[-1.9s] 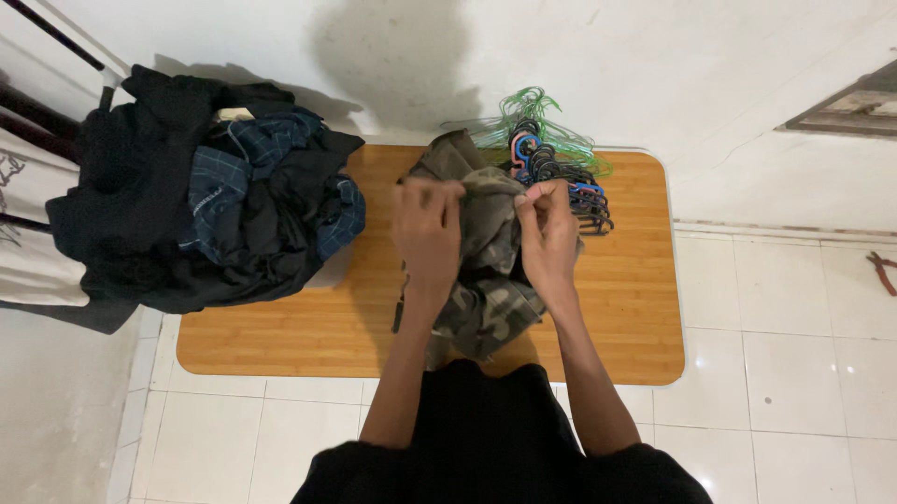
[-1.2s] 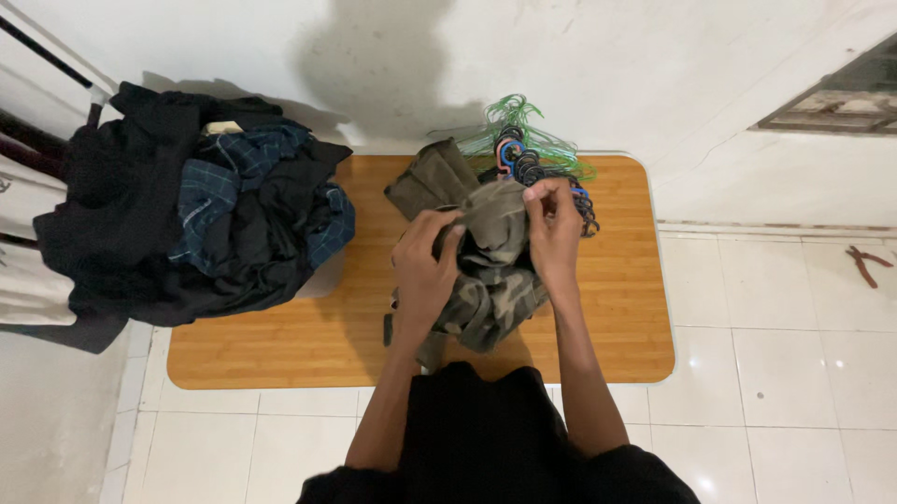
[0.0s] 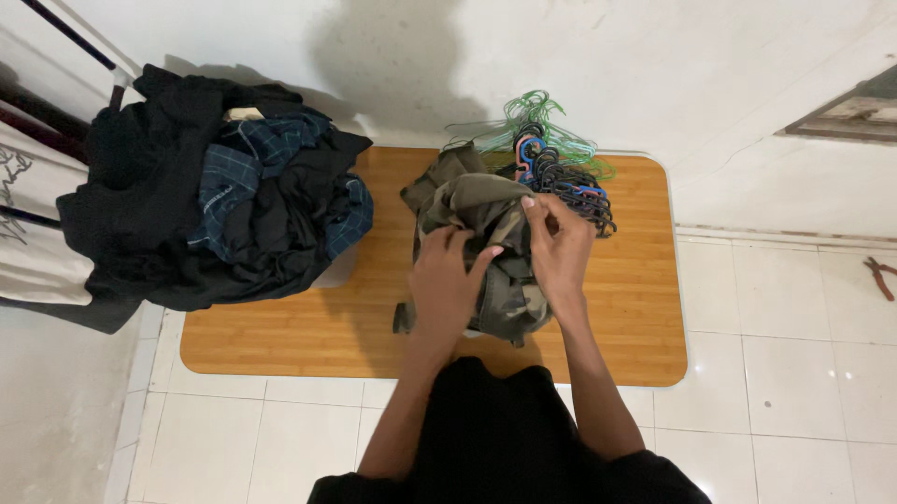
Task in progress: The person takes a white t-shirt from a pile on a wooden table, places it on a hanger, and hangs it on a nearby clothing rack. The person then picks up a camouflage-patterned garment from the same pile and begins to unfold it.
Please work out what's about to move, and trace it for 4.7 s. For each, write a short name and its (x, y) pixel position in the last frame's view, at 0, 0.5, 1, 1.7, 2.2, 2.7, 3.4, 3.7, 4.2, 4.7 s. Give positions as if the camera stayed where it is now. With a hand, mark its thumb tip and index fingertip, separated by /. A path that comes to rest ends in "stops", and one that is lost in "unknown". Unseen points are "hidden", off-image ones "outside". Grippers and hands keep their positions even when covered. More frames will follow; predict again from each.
camouflage garment: (491, 245) (502, 252) (491, 248) (488, 260) (466, 245) (490, 249) (471, 252) (468, 253) (464, 250) (481, 241)
left hand: (495, 248)/(465, 234) (452, 238)/(450, 232) (447, 204)/(444, 203) (490, 255)/(451, 227) (394, 209)/(389, 193) (459, 231)/(459, 216) (453, 193)/(453, 195) (457, 193)/(457, 196) (444, 181)/(443, 181) (505, 260)/(482, 238)
right hand: (530, 197)/(532, 208) (556, 194)/(557, 200) (547, 197)/(560, 186) (504, 214)/(505, 204) (525, 204)/(527, 199) (529, 202)/(526, 200) (500, 234)/(521, 215) (481, 236)/(515, 199) (494, 234)/(496, 226) (535, 197)/(540, 197)

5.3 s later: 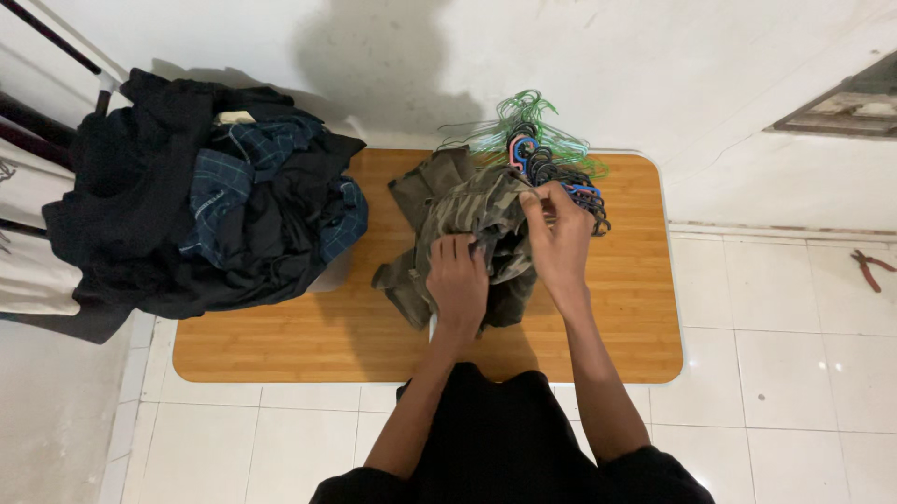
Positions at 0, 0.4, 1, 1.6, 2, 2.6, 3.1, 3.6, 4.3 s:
camouflage garment: (484, 235) (477, 246) (459, 240) (467, 258) (468, 258) (455, 257) (462, 263) (471, 259) (469, 255)
left hand: (482, 246)/(468, 236) (449, 221)/(445, 215) (397, 203)/(397, 202) (469, 244)/(458, 222) (465, 232)/(458, 228) (436, 199)/(429, 199) (459, 195)/(450, 198) (458, 239)/(457, 213) (420, 217)/(419, 209)
right hand: (528, 191)/(531, 201) (506, 234)/(539, 192) (535, 224)/(534, 221) (532, 213)/(533, 216) (525, 208)/(525, 210) (520, 259)/(517, 245) (509, 232)/(517, 229) (527, 216)/(529, 234) (552, 200)/(551, 212)

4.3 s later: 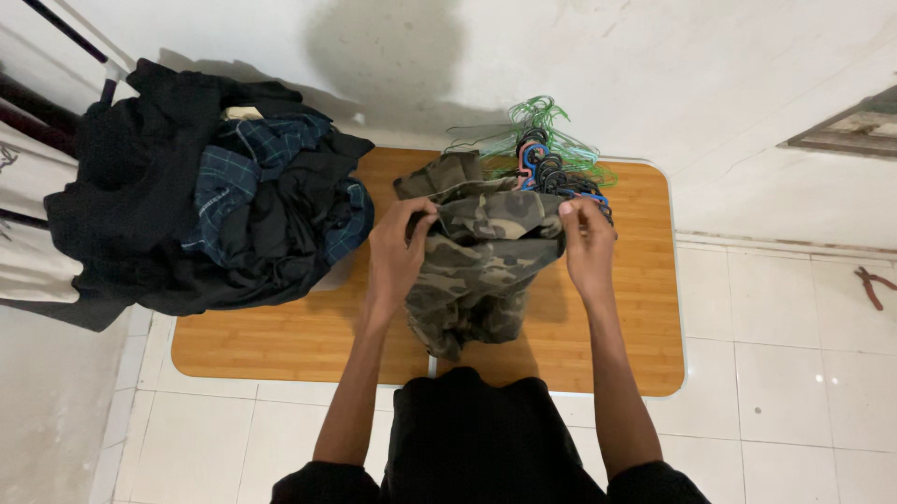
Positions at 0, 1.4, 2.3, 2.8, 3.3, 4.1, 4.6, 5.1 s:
camouflage garment: (478, 256) (473, 266) (484, 260) (488, 255) (493, 261) (451, 255) (473, 264) (480, 261)
left hand: (431, 217)/(431, 209) (449, 201)/(446, 199) (443, 244)/(447, 235) (446, 224)/(441, 214) (460, 229)/(466, 216) (382, 184)/(380, 181) (460, 204)/(456, 210) (427, 197)/(422, 192)
right hand: (565, 204)/(563, 216) (512, 230)/(509, 224) (541, 198)/(539, 201) (552, 203)/(550, 210) (544, 208)/(546, 207) (634, 198)/(626, 202) (510, 224)/(525, 206) (537, 212)/(532, 205)

